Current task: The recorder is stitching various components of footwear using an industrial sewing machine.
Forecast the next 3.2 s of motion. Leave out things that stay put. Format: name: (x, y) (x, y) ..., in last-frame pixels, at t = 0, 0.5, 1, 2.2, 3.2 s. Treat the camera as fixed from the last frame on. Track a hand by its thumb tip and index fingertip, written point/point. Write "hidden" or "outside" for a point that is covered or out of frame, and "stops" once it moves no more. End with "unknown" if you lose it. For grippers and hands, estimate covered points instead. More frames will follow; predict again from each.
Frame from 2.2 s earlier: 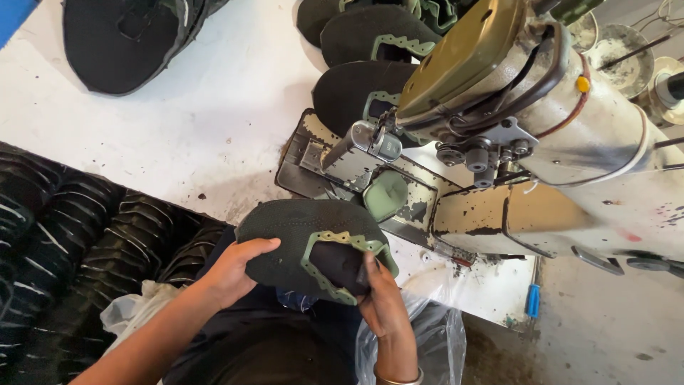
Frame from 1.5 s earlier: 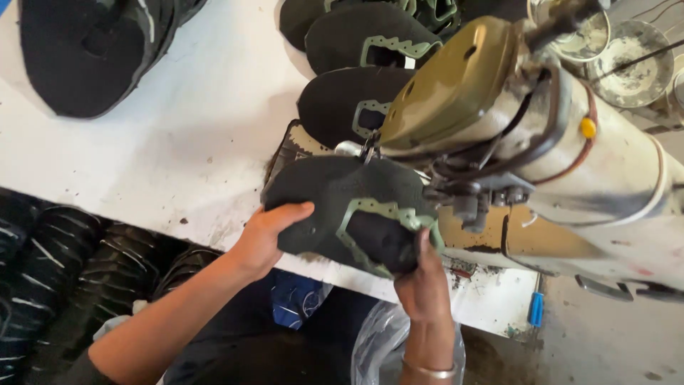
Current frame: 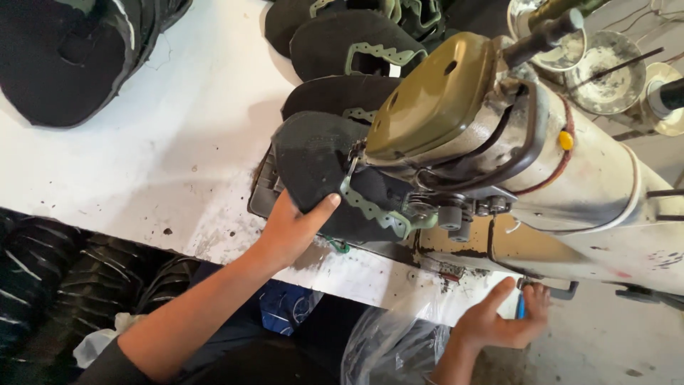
black shoe upper with green eyelet trim: (344, 176) (349, 180) (346, 174) (334, 99) (321, 99)
sewing machine reverse lever: (549, 289) (586, 293) (549, 286) (585, 287) hidden
left hand: (334, 198)/(332, 184) (341, 193)/(334, 174) (340, 185)/(338, 168) (322, 97)/(324, 95) (301, 135)/(278, 148)
right hand: (524, 283)/(529, 293) (566, 279)/(577, 295) (523, 278)/(530, 290) outside (378, 146)/(386, 142)

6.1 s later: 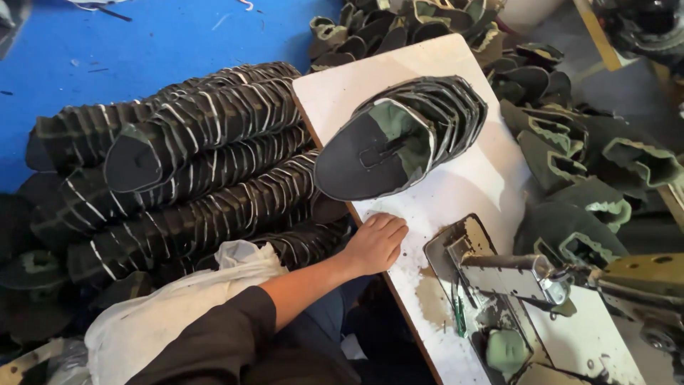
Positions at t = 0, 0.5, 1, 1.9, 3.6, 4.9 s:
black shoe upper with green eyelet trim: (372, 152) (372, 152) (372, 152) (372, 152) (412, 280) (404, 316)
black padded shoe tongue: hidden hidden hidden hidden outside (418, 353)
left hand: (398, 246)/(406, 228) (406, 246)/(412, 227) (404, 250)/(413, 232) (401, 248)/(413, 233) (384, 235)/(385, 228) (392, 290)/(405, 301)

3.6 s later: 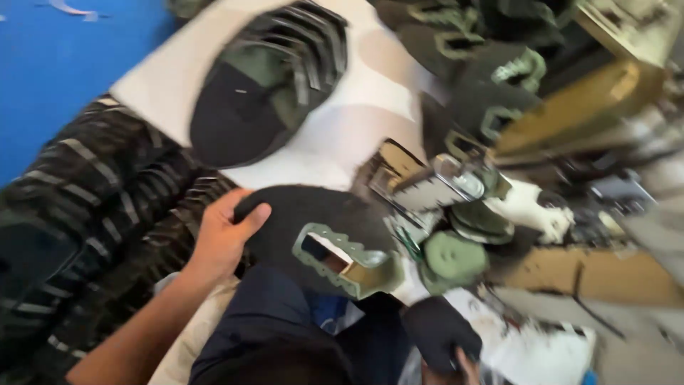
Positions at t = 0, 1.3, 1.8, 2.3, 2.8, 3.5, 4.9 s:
black shoe upper with green eyelet trim: (318, 241) (333, 277) (332, 281) (335, 283) (356, 279) (417, 202) (424, 200)
black padded shoe tongue: (440, 332) (364, 303) (357, 302) (360, 307) (379, 302) (457, 215) (458, 207)
sewing machine reverse lever: (673, 353) (673, 353) (673, 353) (673, 353) (673, 353) (673, 353) (648, 362)
left hand: (263, 212)/(266, 203) (300, 260)/(325, 264) (301, 261)/(323, 265) (312, 272)/(324, 260) (342, 260)/(353, 246) (419, 170)/(422, 160) (420, 203)/(419, 189)
right hand: outside/(449, 360) (384, 306)/(380, 286) (379, 304)/(373, 286) (377, 305)/(372, 286) (417, 296)/(396, 284) (499, 215)/(475, 203) (607, 323)/(611, 330)

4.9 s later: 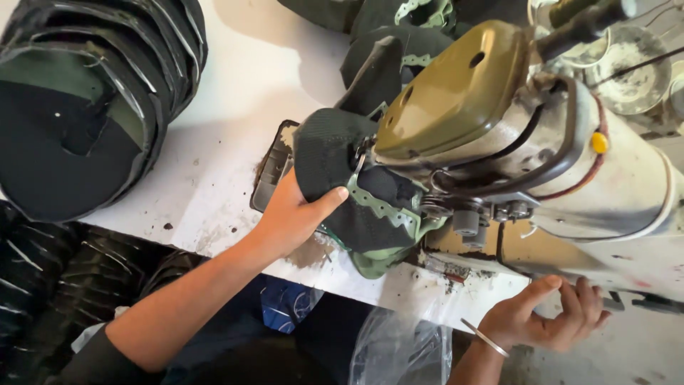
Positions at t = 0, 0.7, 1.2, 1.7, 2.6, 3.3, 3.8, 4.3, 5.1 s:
black shoe upper with green eyelet trim: (353, 180) (359, 169) (365, 164) (350, 88) (352, 93) (342, 104) stops
black shoe upper with green eyelet trim: (69, 134) (69, 134) (69, 134) (69, 134) (69, 134) (69, 134) (79, 143) (69, 252) (281, 281)
black padded shoe tongue: hidden hidden hidden hidden hidden (395, 203) (392, 273) (380, 294) (375, 307)
sewing machine reverse lever: (598, 299) (611, 289) stops
left hand: (343, 194)/(339, 175) (346, 182)/(344, 166) (341, 149)/(354, 160) (320, 85)/(331, 109) (320, 104)/(305, 85) (250, 231)/(247, 211) (59, 226)/(39, 171) outside (225, 271)/(236, 249)
right hand: (558, 280)/(562, 284) (568, 296)/(566, 302) unknown

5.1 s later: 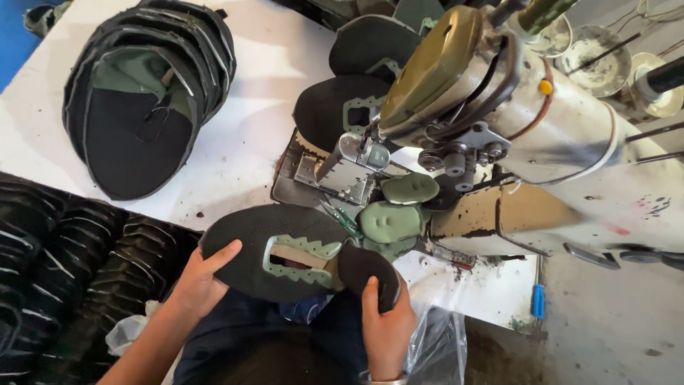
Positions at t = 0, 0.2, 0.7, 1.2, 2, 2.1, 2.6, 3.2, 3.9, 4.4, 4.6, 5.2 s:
black shoe upper with green eyelet trim: (283, 255) (284, 254) (287, 259) (288, 264) (302, 261) (315, 251) (353, 155) (346, 150) (351, 152) (356, 146) (357, 145) (365, 138)
black padded shoe tongue: (368, 276) (363, 278) (347, 276) (320, 279) (329, 281) (342, 275) (382, 177) (375, 170) (376, 170) (382, 163) (382, 161) (384, 157)
sewing machine reverse lever: (591, 256) (591, 256) (591, 256) (591, 256) (591, 256) (591, 256) (591, 256) (591, 256) (539, 261) (567, 255) (565, 256) (580, 259)
left hand: (234, 244)/(244, 229) (236, 249)/(247, 232) (239, 254)/(252, 237) (255, 264)/(278, 259) (273, 254)/(286, 243) (284, 243)/(297, 228) (332, 140)/(337, 130) (339, 171)/(341, 158) (338, 178)/(337, 168) (344, 160)/(346, 144) (347, 154)/(347, 137) (353, 154)/(352, 144)
right hand: (372, 278)/(383, 267) (366, 278)/(379, 270) (344, 274)/(353, 259) (337, 282)/(328, 264) (359, 272)/(344, 260) (373, 267)/(362, 255) (427, 178)/(414, 169) (426, 200)/(429, 192) (500, 241)/(522, 254) (532, 238)/(554, 249) (530, 238)/(551, 249) (667, 272)/(665, 277)

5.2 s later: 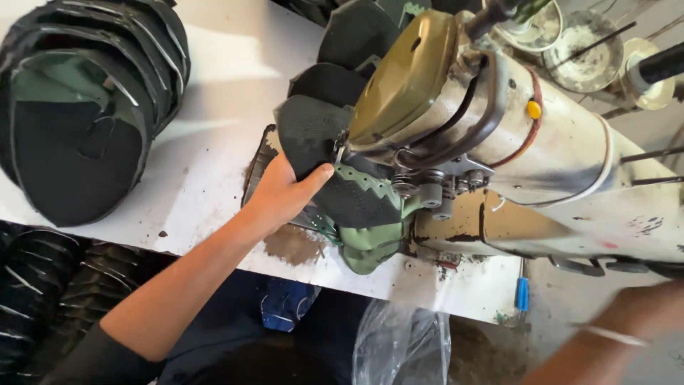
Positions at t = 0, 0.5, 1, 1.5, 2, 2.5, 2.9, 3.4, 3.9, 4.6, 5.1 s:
black shoe upper with green eyelet trim: (337, 166) (336, 165) (312, 99) (330, 78) (309, 117) stops
black shoe upper with green eyelet trim: (78, 139) (78, 139) (78, 139) (78, 139) (78, 139) (65, 151) (65, 215) (262, 278) (268, 284) stops
black padded shoe tongue: hidden hidden hidden hidden (387, 196) (394, 257) (381, 278) (344, 292) (317, 303) (306, 302) (304, 304)
left hand: (329, 169)/(328, 154) (323, 152)/(337, 156) (314, 102)/(324, 114) (313, 90)/(303, 62) (275, 181)/(248, 154) (48, 240)/(16, 196) (17, 282)/(2, 256) (190, 286)/(202, 267) (213, 304)/(240, 284) (232, 307)/(252, 286) (235, 303)/(249, 279)
right hand: outside/(681, 279) outside outside (663, 274)/outside (393, 188)/(415, 188) (410, 281)/(424, 265) (391, 296)/(391, 270) (347, 300)/(347, 279) (334, 306)/(323, 293) (324, 299)/(313, 285) (317, 297)/(304, 286)

